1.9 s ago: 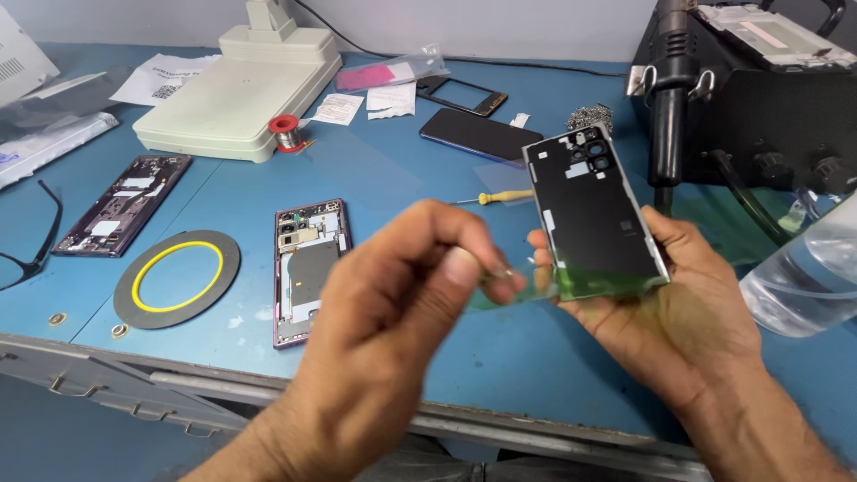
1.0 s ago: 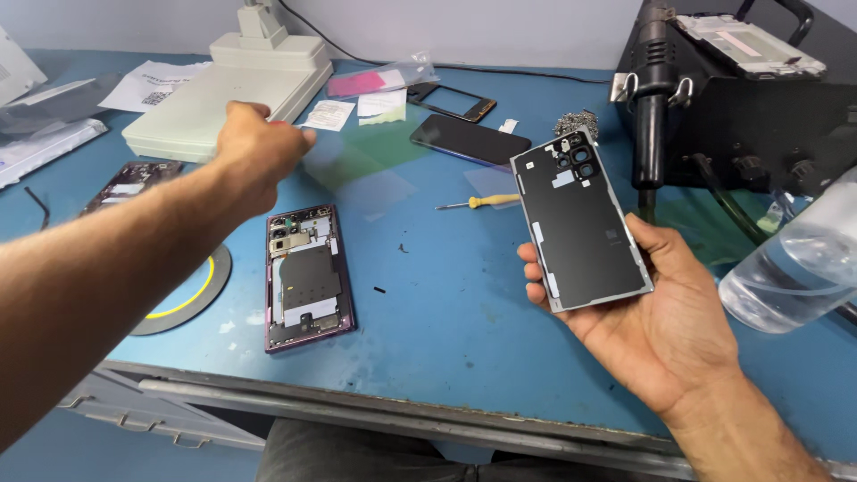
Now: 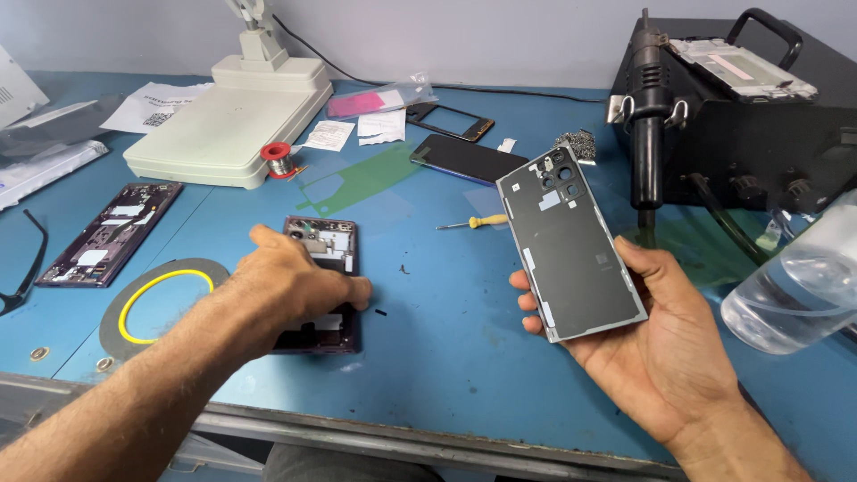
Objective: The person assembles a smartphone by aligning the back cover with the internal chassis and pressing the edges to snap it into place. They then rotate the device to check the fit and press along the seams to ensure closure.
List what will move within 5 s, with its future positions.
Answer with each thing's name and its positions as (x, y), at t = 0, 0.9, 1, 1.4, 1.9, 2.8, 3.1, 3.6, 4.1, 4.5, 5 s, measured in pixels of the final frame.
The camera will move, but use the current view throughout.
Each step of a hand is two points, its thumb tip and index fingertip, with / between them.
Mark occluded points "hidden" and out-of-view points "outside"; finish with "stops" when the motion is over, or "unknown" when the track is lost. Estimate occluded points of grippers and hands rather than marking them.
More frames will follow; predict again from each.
burgundy phone back cover: (570, 246) (562, 255) (556, 252) (471, 240) (461, 257) (554, 231) (537, 265) (501, 261) stops
purple smartphone chassis with cameras: (319, 285) (382, 253) (401, 254) (437, 276) (426, 288) (448, 279) (452, 292) (466, 319) (474, 334) (482, 343) (484, 342)
black camera lens bracket: (561, 177) (556, 176) (552, 174) hidden hidden (408, 244) (413, 252) (427, 269) (448, 276) (431, 266) (431, 268)
left hand: (370, 294)/(265, 260) (368, 242)/(368, 233) (388, 248)/(389, 248) (432, 286)/(419, 221) (399, 286)/(417, 218) (412, 282)/(416, 221) (415, 290)/(422, 239) (419, 313)/(430, 246) (432, 318)/(442, 259) (437, 323)/(449, 254) (435, 317)/(449, 256)
right hand: (623, 240)/(547, 243) (619, 251)/(535, 247) (609, 257)/(536, 241) (479, 295)/(467, 202) (466, 306)/(454, 226) (596, 218)/(564, 229) (570, 223)/(563, 223) (477, 279)/(460, 229) (467, 305)/(433, 210) (453, 298)/(427, 190) (447, 297)/(423, 197)

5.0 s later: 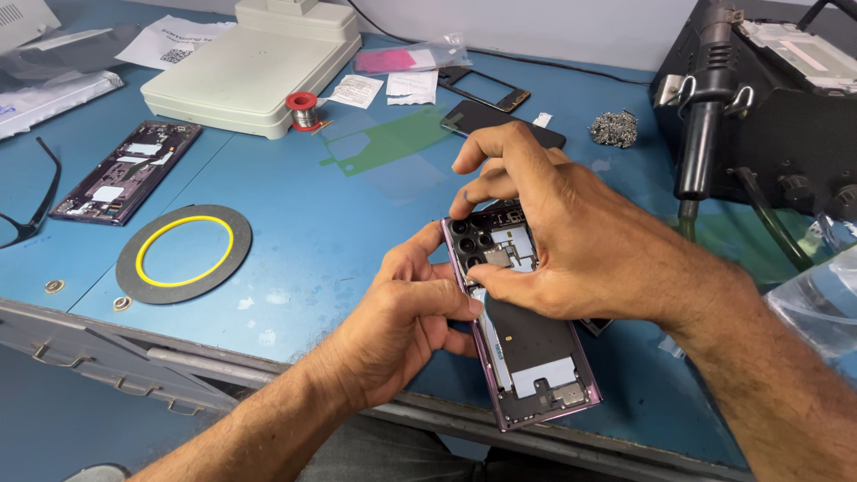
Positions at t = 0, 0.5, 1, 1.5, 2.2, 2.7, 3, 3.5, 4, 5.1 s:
burgundy phone back cover: (596, 325) (596, 325) (596, 325) (562, 249) (671, 183) (489, 244) (480, 249) (479, 242) (477, 236) (472, 231)
purple smartphone chassis with cameras: (524, 324) (523, 320) (517, 321) (512, 313) (497, 284) (455, 264) (474, 262) (473, 262) (473, 259) (471, 250)
black camera lens bracket: (470, 242) (470, 244) (466, 248) (453, 243) (431, 237) (423, 236) hidden hidden hidden hidden
left hand: (469, 294)/(485, 233) (463, 291)/(487, 230) (440, 240)/(491, 235) (439, 273)/(478, 233) (428, 255)/(477, 224) (392, 213)/(461, 208) (388, 213)/(455, 205) (405, 238)/(463, 207) (442, 266)/(444, 200) (452, 256)/(443, 202)
right hand: (482, 274)/(470, 166) (500, 267)/(491, 164) (510, 219)/(511, 182) (553, 278)/(594, 215) (721, 171)/(622, 168) (479, 305)/(482, 222) (461, 313)/(459, 242) (463, 316)/(460, 247) (471, 314)/(463, 251) (468, 321)/(471, 250)

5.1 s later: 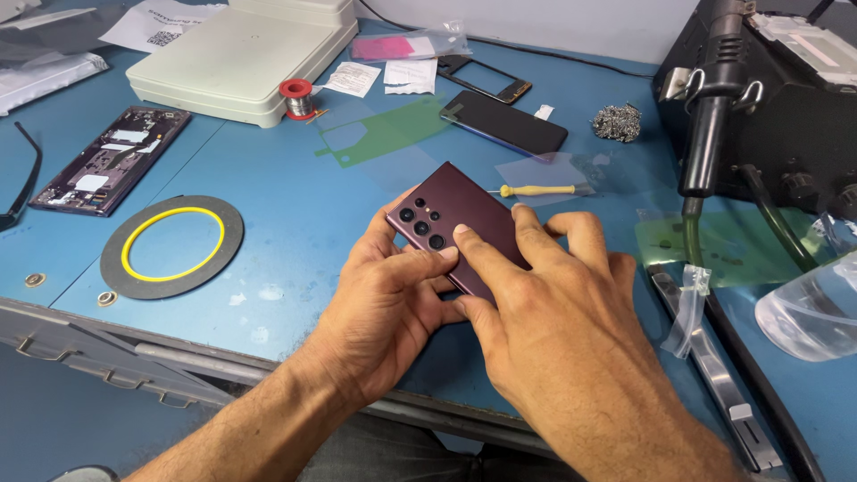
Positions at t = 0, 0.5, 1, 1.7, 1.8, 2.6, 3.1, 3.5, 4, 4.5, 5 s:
burgundy phone back cover: (470, 225) (466, 216) (484, 232) (496, 219) (493, 218) (515, 213) (516, 201) (504, 228) (517, 235) (536, 229) (541, 231)
purple smartphone chassis with cameras: (469, 245) (465, 236) (478, 244) (490, 232) (488, 230) (508, 232) (508, 216) (504, 232) (517, 235) (539, 213) (543, 209)
left hand: (449, 251)/(441, 195) (450, 242)/(441, 181) (426, 200)/(442, 152) (429, 176)/(452, 132) (425, 185)/(448, 138) (434, 145)/(465, 112) (412, 148)/(470, 141) (438, 166)/(474, 175) (434, 167)/(475, 196) (428, 175)/(467, 180) (441, 182)/(473, 178)
right hand: (465, 317)/(468, 244) (467, 309)/(468, 232) (476, 292)/(484, 213) (486, 280)/(493, 195) (489, 284)/(493, 196) (527, 257)/(519, 191) (518, 266)/(514, 166) (501, 319)/(487, 236) (511, 335)/(480, 243) (579, 233)/(603, 151) (584, 210)/(584, 197)

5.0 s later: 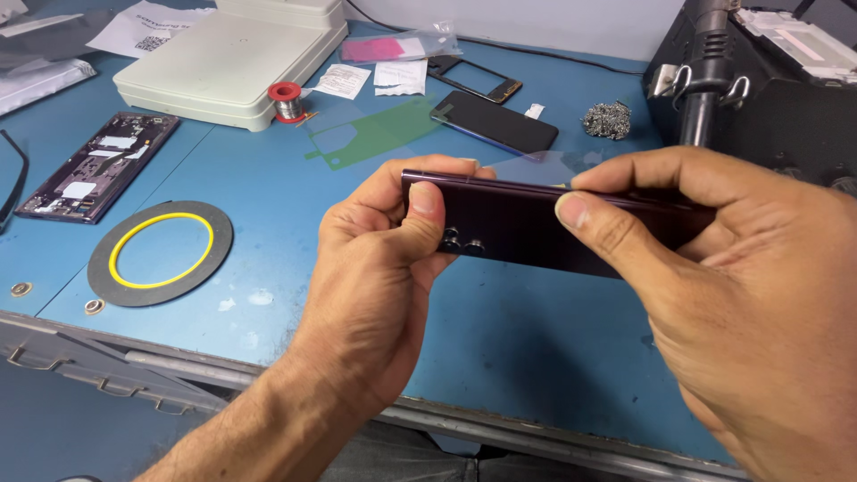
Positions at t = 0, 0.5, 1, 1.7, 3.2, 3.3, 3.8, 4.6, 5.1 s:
burgundy phone back cover: (538, 228) (542, 233) (557, 228) (557, 237) (472, 249) (471, 249) (472, 256) (492, 224) (504, 208)
purple smartphone chassis with cameras: (540, 205) (542, 215) (557, 212) (557, 225) (473, 237) (472, 237) (473, 244) (496, 214) (504, 208)
left hand: (437, 180)/(470, 174) (474, 184)/(475, 183) (447, 181)/(480, 188) (432, 172)/(461, 175) (437, 217)/(416, 211) (437, 217)/(416, 209) (440, 228)/(416, 216) (489, 168)/(451, 135) (483, 211)/(494, 189)
right hand: (581, 205)/(581, 192) (566, 189)/(581, 176) (559, 182)/(606, 117) (548, 180)/(562, 170) (563, 271)/(546, 240) (565, 275)/(557, 250) (547, 272)/(547, 267) (500, 196)/(502, 198) (584, 174)/(555, 178)

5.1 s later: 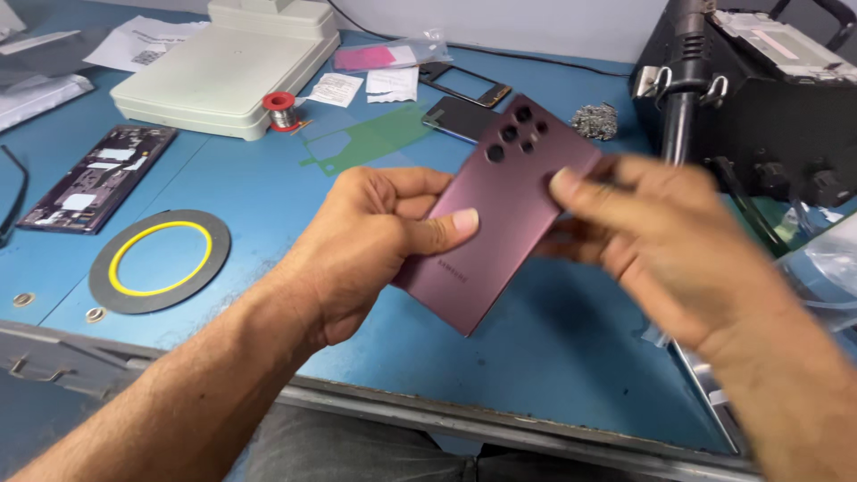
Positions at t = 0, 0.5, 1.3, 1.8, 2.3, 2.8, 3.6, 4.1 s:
burgundy phone back cover: (495, 214) (505, 248) (479, 248) (482, 252) (463, 255) (456, 233) (437, 138) (441, 194)
purple smartphone chassis with cameras: (495, 214) (502, 243) (479, 236) (482, 241) (460, 248) (456, 219) (450, 118) (448, 194)
left hand: (474, 218)/(486, 196) (466, 258)/(483, 215) (445, 235)/(432, 222) (455, 236)/(441, 233) (447, 231)/(440, 233) (416, 201)/(420, 199) (388, 170)/(448, 186) (399, 174)/(462, 191)
right hand: (572, 179)/(544, 183) (578, 167)/(559, 187) (573, 236)/(564, 218) (512, 242)/(550, 251) (451, 230)/(507, 250) (487, 235)/(473, 212) (426, 132)/(500, 182) (421, 117)/(484, 142)

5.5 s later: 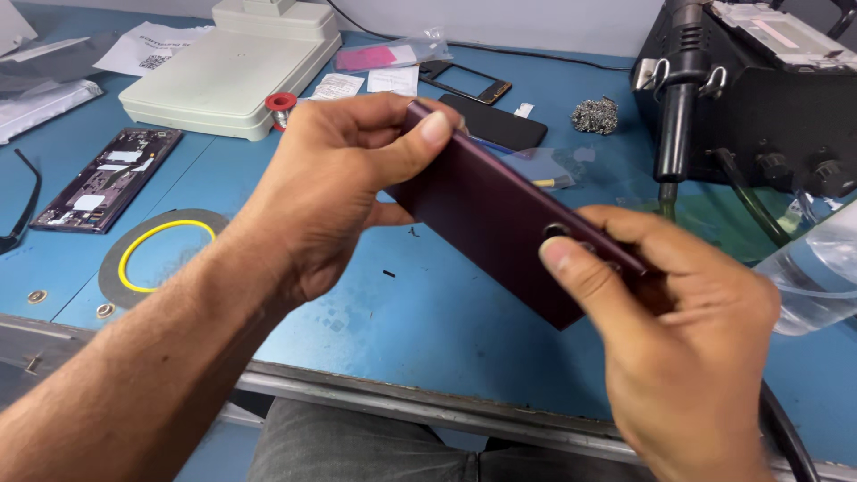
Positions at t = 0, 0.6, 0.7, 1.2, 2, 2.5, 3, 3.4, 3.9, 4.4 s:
burgundy phone back cover: (506, 221) (505, 203) (507, 206) (499, 219) (488, 224) (500, 243) (462, 264) (431, 255) (394, 244) hidden
purple smartphone chassis with cameras: (514, 208) (505, 203) (507, 206) (499, 219) (492, 224) (520, 240) (472, 264) (447, 256) (401, 250) (349, 251)
left hand: (433, 127)/(446, 134) (490, 147)/(490, 106) (501, 158)/(502, 112) (507, 174)/(487, 123) (465, 158)/(493, 183) (458, 157)/(507, 187) (444, 164)/(489, 195) (441, 168)/(487, 182) (421, 157)/(443, 206) (389, 172)/(442, 194)
right hand: (558, 247)/(563, 218) (576, 199)/(554, 175) (564, 162)/(542, 137) (527, 118)/(513, 120) (524, 85)/(521, 93) (500, 71)/(507, 85) (472, 78)/(455, 82) (498, 104)/(483, 120) (508, 90)/(490, 107) (475, 105)/(468, 120)

